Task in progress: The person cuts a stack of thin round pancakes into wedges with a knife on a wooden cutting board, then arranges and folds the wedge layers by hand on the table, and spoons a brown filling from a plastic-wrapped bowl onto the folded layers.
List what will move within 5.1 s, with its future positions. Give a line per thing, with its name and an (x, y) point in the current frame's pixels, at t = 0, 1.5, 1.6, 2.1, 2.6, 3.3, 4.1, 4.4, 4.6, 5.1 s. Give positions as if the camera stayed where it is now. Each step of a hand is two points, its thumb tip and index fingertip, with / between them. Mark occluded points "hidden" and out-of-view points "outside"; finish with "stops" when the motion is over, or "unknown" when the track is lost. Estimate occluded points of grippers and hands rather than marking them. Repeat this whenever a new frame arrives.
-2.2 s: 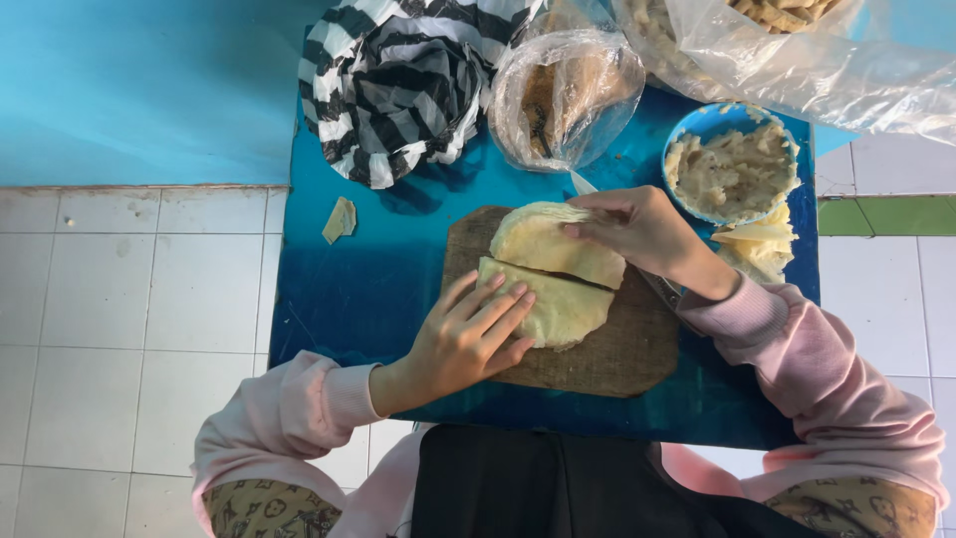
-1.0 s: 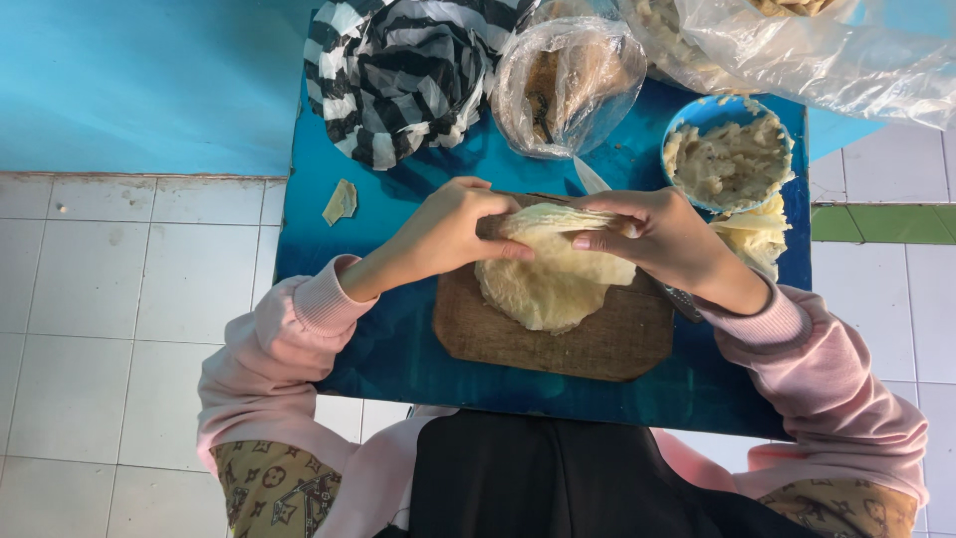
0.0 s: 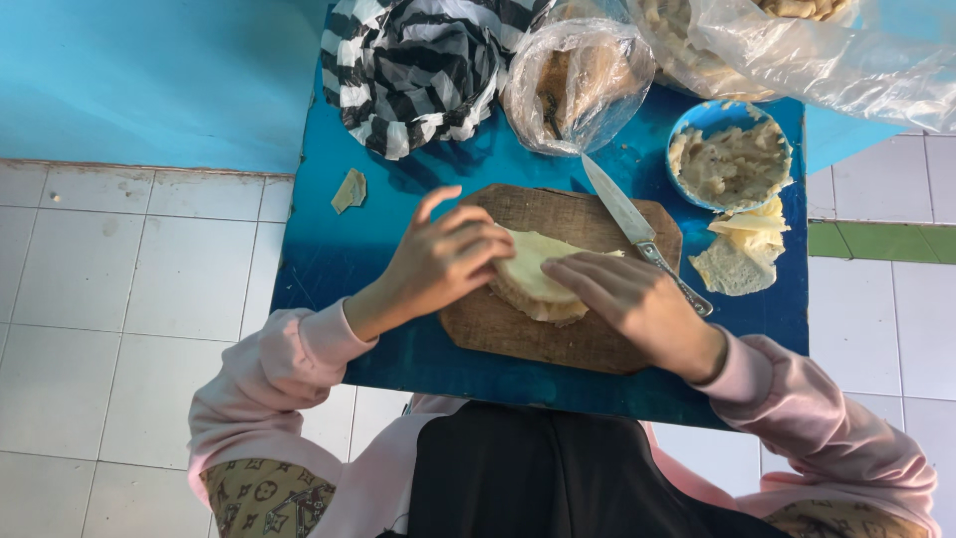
kitchen knife: (639, 233) (639, 233) (639, 233) (639, 233) (639, 233) (639, 233) (585, 263) (560, 249) (556, 246) (559, 255)
cut stack of thin pancakes: (538, 263) (548, 277) (547, 278) (515, 245) (525, 253) (534, 249) (530, 239) (530, 233) stops
cut stack of thin pancakes: (544, 302) (547, 307) (545, 308) (511, 286) (517, 289) (524, 297) (517, 291) stops
left hand: (502, 267)/(508, 254) (516, 285)/(509, 253) (518, 279)/(514, 247) (548, 213)/(551, 173) (568, 234)/(575, 182) (535, 281)/(540, 222) (528, 319)/(477, 192) (530, 320)/(482, 194) (529, 319)/(483, 195) (528, 319)/(487, 202)
right hand: (588, 301)/(553, 262) (569, 288)/(569, 262) (569, 292)/(572, 265) (540, 284)/(530, 277) (549, 301)/(522, 299) (657, 296)/(685, 262) (651, 330)/(627, 286) (632, 314)/(596, 269) (625, 312)/(590, 267) (638, 314)/(585, 278)

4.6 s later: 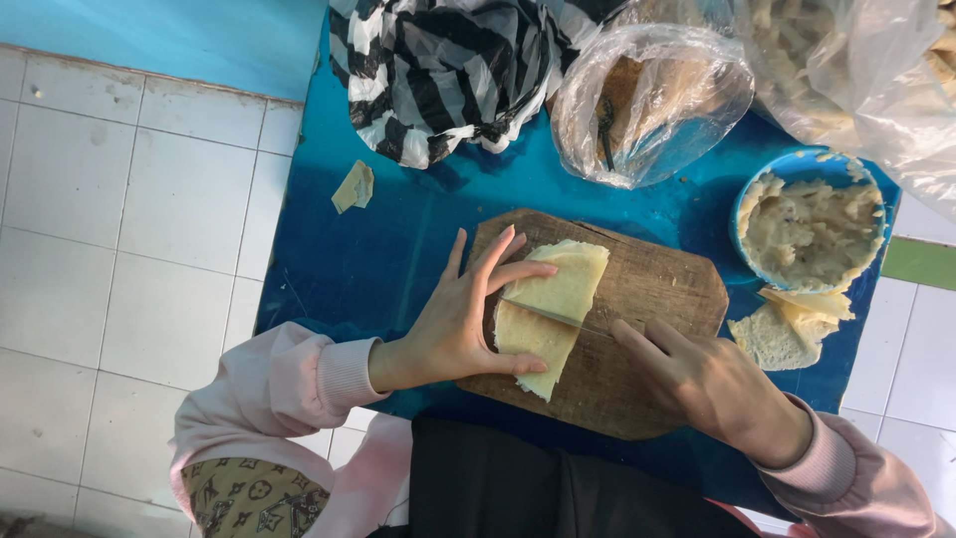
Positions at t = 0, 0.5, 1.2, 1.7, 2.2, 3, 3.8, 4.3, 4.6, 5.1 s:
kitchen knife: (590, 327) (592, 334) (586, 322) (590, 326) (579, 322) (577, 326) (575, 328) (588, 342) (612, 352) (652, 370)
left hand: (542, 375)/(511, 231) (540, 375)/(516, 241) (539, 375)/(518, 243) (536, 370)/(570, 285) (537, 361)/(568, 291) (539, 362)/(567, 297) (538, 364)/(570, 296) (537, 366)/(568, 297) (532, 367)/(561, 300) (537, 368)/(559, 299)
right hand: (648, 374)/(620, 320) (663, 379)/(611, 330) (652, 377)/(614, 321) (639, 367)/(628, 343) (642, 371)/(629, 346) (640, 378)/(629, 351) (621, 357)/(608, 334) (614, 357)/(614, 345) (624, 363)/(620, 348) (670, 380)/(661, 362)

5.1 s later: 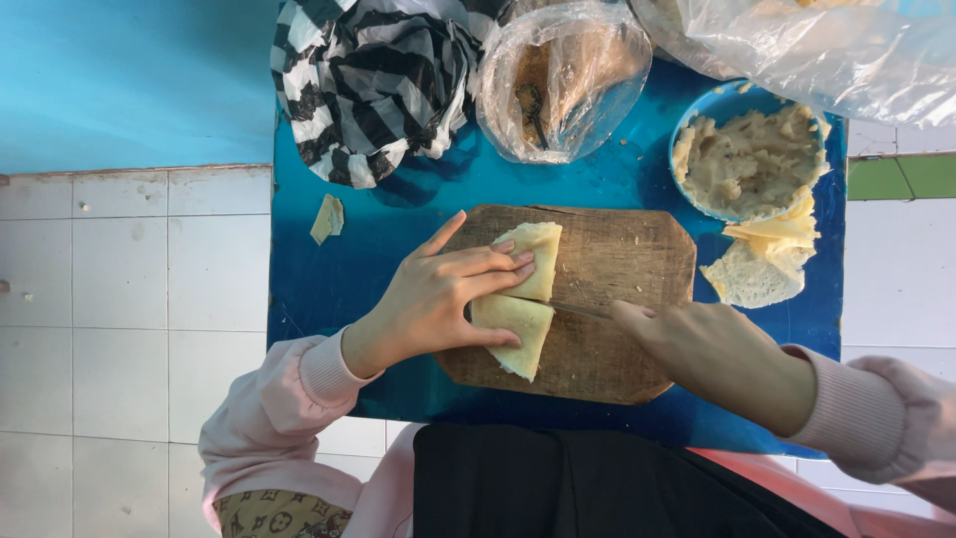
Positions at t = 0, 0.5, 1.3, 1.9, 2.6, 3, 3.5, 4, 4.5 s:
kitchen knife: (590, 312) (697, 316) (608, 266) (669, 302) (620, 291) (569, 248) (515, 241) (533, 241) (542, 254)
wooden cutting board: (566, 303) (566, 303) (566, 303) (566, 303) (509, 298) (473, 284) (434, 274) (417, 274) (412, 289)
cut stack of thin pancakes: (529, 257) (531, 260) (522, 265) (512, 235) (420, 288) (406, 320) (374, 314) (363, 328) (359, 351)
cut stack of thin pancakes: (515, 332) (517, 335) (294, 128) stops
left hand: (516, 343)/(523, 275) (515, 347)/(531, 269) (532, 282)/(540, 228) (523, 230)/(508, 187) (423, 282)/(403, 259) (403, 314)/(386, 283) (366, 305)/(355, 284) (347, 325)/(337, 298) (340, 343)/(328, 316)
right hand: (652, 334)/(639, 318) (723, 361)/(749, 343) (624, 277)/(654, 294) (650, 340)/(701, 337) (627, 327)/(649, 310) (574, 282)/(594, 258) (522, 275)/(542, 255) (518, 265)/(526, 241) (513, 290)/(535, 272)

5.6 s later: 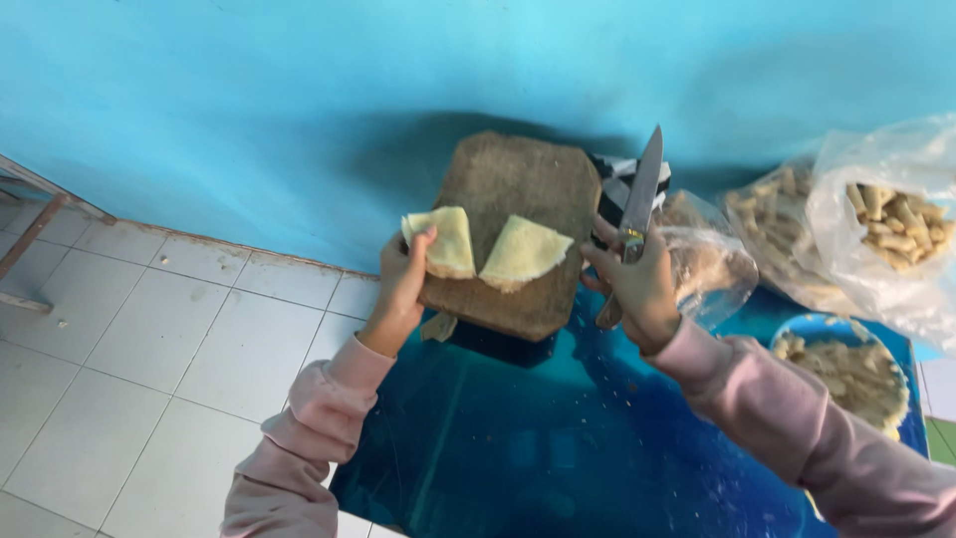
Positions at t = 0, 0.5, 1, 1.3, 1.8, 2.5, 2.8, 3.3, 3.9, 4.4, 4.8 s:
kitchen knife: (635, 227) (608, 262) (569, 218) (509, 203) (508, 223) stops
wooden cutting board: (508, 235) (499, 260) stops
cut stack of thin pancakes: (442, 241) (442, 268) (445, 279) (442, 279) (441, 277) (433, 273) stops
cut stack of thin pancakes: (523, 253) (523, 253) (523, 253) (523, 253) (486, 280) (507, 283) (506, 288) stops
small stack of pancake wedges: hidden hidden hidden hidden hidden (517, 258) (537, 253) (668, 397) (683, 497) (669, 487) (673, 490)
left hand: (432, 221)/(442, 218) (434, 246)/(438, 249) (434, 260)/(428, 259) (430, 258)/(421, 247) (433, 266)/(411, 245) (496, 316)/(479, 282) (499, 321)/(492, 296) (629, 404)/(668, 388) (660, 455)/(691, 476) (676, 483)/(698, 484) (686, 499)/(696, 487)
right hand: (586, 247)/(604, 223) (571, 285)/(586, 255) (570, 246)/(580, 215) (527, 216)/(526, 200) (502, 338)/(489, 291) (529, 260)/(532, 247) (552, 248)/(548, 246) (717, 420)/(693, 394) outside (697, 532)/(697, 501) (695, 484)/(685, 463)

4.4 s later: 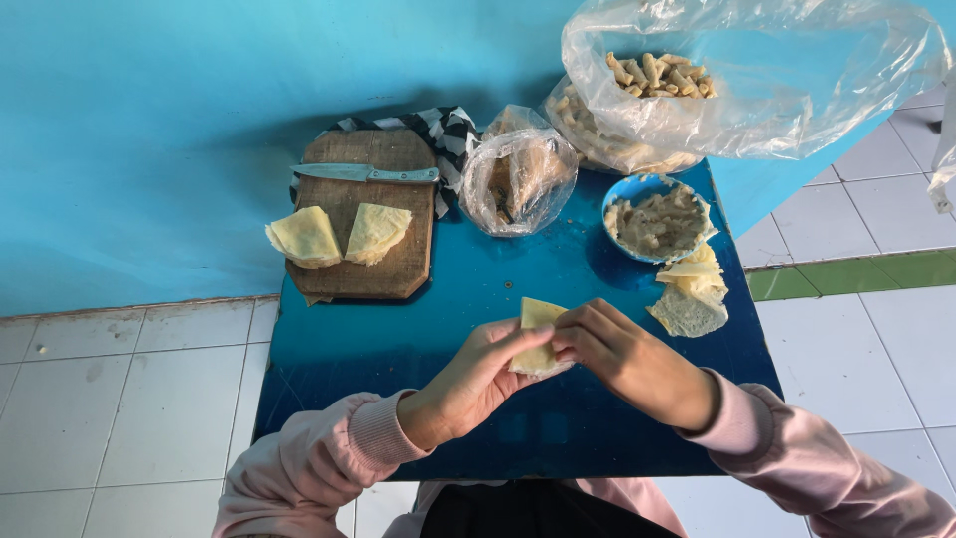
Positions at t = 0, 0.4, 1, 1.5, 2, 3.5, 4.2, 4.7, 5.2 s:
small stack of pancake wedges: (539, 338) (550, 345) (545, 336) (567, 411) (567, 420) (570, 418) (559, 375) (516, 301) (523, 321)
single pancake wedge: hidden hidden (538, 315) (517, 231) (531, 273) (507, 268) (517, 274) stops
left hand: (538, 328)/(564, 330) (554, 342)/(570, 338) (542, 343)/(557, 326) (544, 426)/(572, 410) (543, 434)/(572, 421) (544, 432)/(572, 417) (535, 394)/(561, 368) (500, 335)/(524, 304) (513, 350)/(530, 327)
right hand: (570, 365)/(561, 339) (566, 334)/(557, 322) (555, 314)/(545, 315) (543, 264)/(535, 244) (542, 318)/(522, 290) (498, 302)/(496, 288) (571, 306)/(557, 287) (548, 326)/(540, 301) (537, 348)/(530, 331)

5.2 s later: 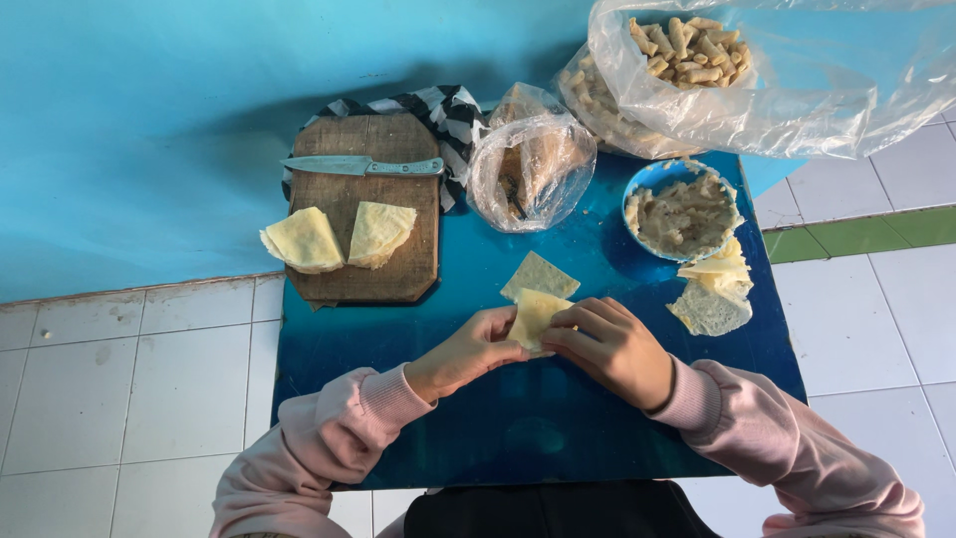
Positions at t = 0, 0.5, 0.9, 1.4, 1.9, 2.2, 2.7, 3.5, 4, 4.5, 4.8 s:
small stack of pancake wedges: (538, 321) (545, 341) (546, 346) (574, 406) (574, 405) (574, 406) (571, 395) (530, 319) (546, 343) (557, 368) (565, 396)
single pancake wedge: hidden (539, 326) (539, 320) (552, 240) (530, 276) stops
single pancake wedge: hidden hidden hidden hidden hidden hidden hidden hidden (539, 315) (563, 286) (533, 287)
left hand: (529, 350)/(544, 323) (542, 346)/(551, 339) (539, 336)/(550, 347) (570, 398)/(593, 395) (568, 396)/(593, 393) (565, 395)/(586, 396) (561, 386)/(590, 381) (498, 293)/(544, 302) (530, 324)/(550, 328) (550, 357)/(562, 362) (559, 383)/(572, 392)
right hand: (555, 352)/(547, 336) (558, 329)/(557, 317) (549, 328)/(549, 311) (547, 259)/(552, 244) (534, 302)/(530, 287) (533, 305)/(529, 292) (533, 322)/(525, 301) (546, 345)/(540, 328) (550, 308)/(543, 298) (551, 274)/(550, 268) (539, 296)/(534, 282)

